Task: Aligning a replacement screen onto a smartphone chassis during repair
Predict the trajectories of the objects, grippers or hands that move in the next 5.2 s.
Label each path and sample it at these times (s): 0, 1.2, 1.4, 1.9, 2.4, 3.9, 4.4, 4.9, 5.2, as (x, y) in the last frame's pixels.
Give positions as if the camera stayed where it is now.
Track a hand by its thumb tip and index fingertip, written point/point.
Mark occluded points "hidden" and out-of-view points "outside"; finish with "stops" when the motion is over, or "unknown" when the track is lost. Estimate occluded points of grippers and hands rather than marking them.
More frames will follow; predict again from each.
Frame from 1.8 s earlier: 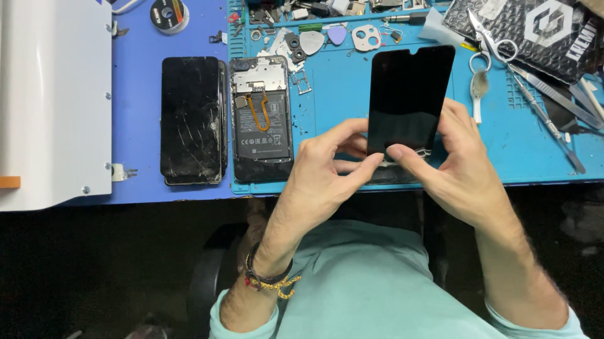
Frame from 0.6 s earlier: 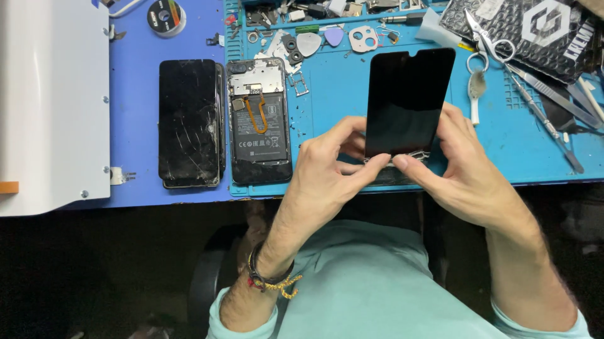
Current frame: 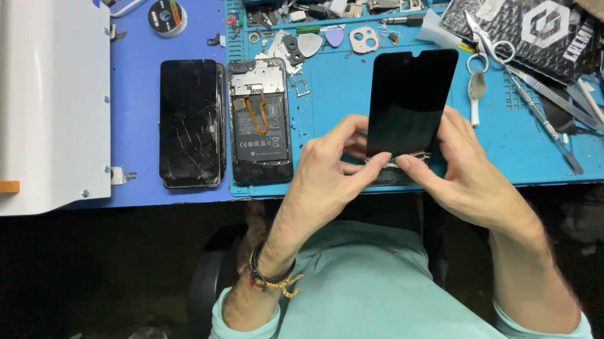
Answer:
dark smartphone chassis: (394, 175) (392, 175) (399, 177) (403, 178) (405, 182) stops
left hand: (387, 158)/(381, 136) (390, 150)/(380, 130) (397, 158)/(381, 135) (403, 164)/(385, 150) (403, 166)/(392, 143) (414, 164)/(402, 137) (412, 158)/(409, 132) (413, 167)/(404, 136) (409, 161)/(399, 134)
right hand: (404, 160)/(408, 138) (407, 160)/(413, 144) (409, 159)/(401, 131) (415, 151)/(423, 148) (425, 164)/(409, 139) (448, 147)/(442, 160) (426, 164)/(428, 149) (421, 160)/(429, 151) (426, 167)/(426, 150)

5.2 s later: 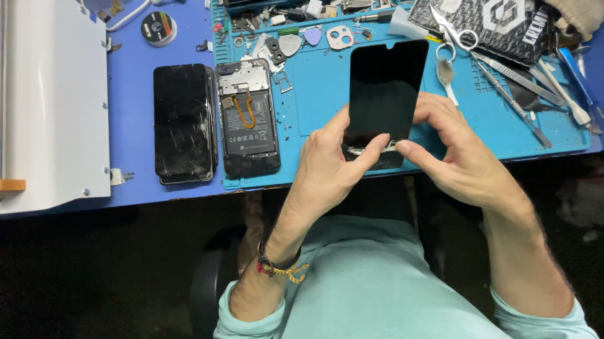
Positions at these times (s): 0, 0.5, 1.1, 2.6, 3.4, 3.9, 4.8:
right hand: (400, 145)/(400, 130) (400, 145)/(391, 128) (395, 148)/(382, 121) (391, 147)/(381, 115) (409, 141)/(388, 131) (396, 150)/(386, 121) (408, 135)/(398, 143)

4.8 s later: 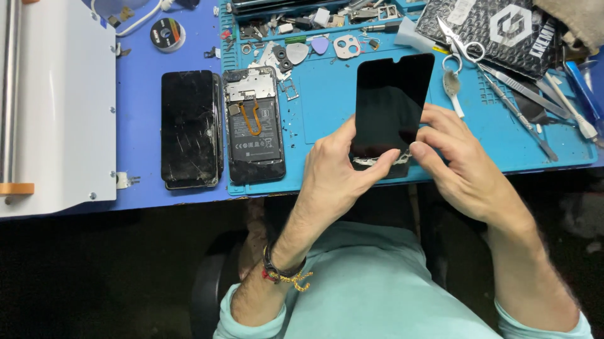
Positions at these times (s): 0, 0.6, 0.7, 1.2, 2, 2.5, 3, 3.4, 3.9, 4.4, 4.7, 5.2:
left hand: (393, 153)/(376, 129) (392, 153)/(374, 124) (393, 155)/(375, 124) (396, 153)/(373, 130) (396, 156)/(375, 137) (394, 151)/(379, 138) (401, 152)/(380, 133) (394, 154)/(374, 129) (396, 149)/(376, 128) (399, 160)/(381, 119) (390, 161)/(378, 130) (385, 160)/(380, 142)
right hand: (414, 147)/(404, 154) (410, 153)/(414, 159) (412, 143)/(411, 153) (409, 160)/(408, 157) (415, 150)/(398, 146) (406, 162)/(391, 137) (408, 155)/(406, 152) (411, 150)/(411, 157) (405, 160)/(398, 143) (407, 161)/(411, 160) (407, 161)/(401, 159) (401, 164)/(388, 141)

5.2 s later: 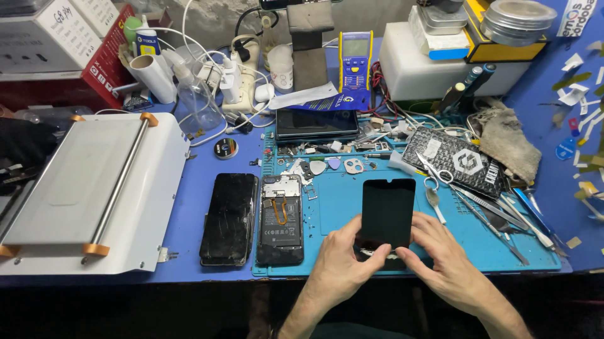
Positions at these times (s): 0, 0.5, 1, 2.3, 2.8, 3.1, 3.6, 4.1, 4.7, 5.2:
left hand: (387, 246)/(382, 233) (389, 244)/(371, 241) (387, 250)/(370, 242) (389, 253)/(364, 246) (383, 250)/(362, 243) (384, 242)/(367, 236) (385, 244)/(365, 237) (379, 250)/(362, 238) (382, 250)/(362, 236) (376, 247)/(368, 224)

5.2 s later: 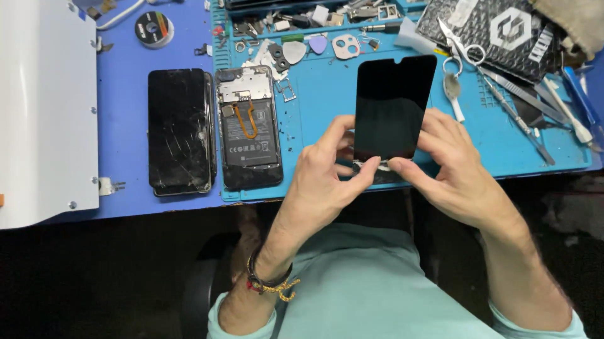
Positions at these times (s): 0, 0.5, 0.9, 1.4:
black replacement phone screen: (392, 107) (393, 107) (392, 107) (402, 50)
dark smartphone chassis: (384, 175) (379, 176) (384, 174) (387, 138)
left hand: (377, 162)/(369, 133) (374, 156)/(370, 130) (373, 162)/(369, 130) (373, 106)/(356, 54)
right hand: (393, 164)/(386, 141) (388, 166)/(391, 138) (404, 138)/(400, 137) (407, 110)/(391, 95)

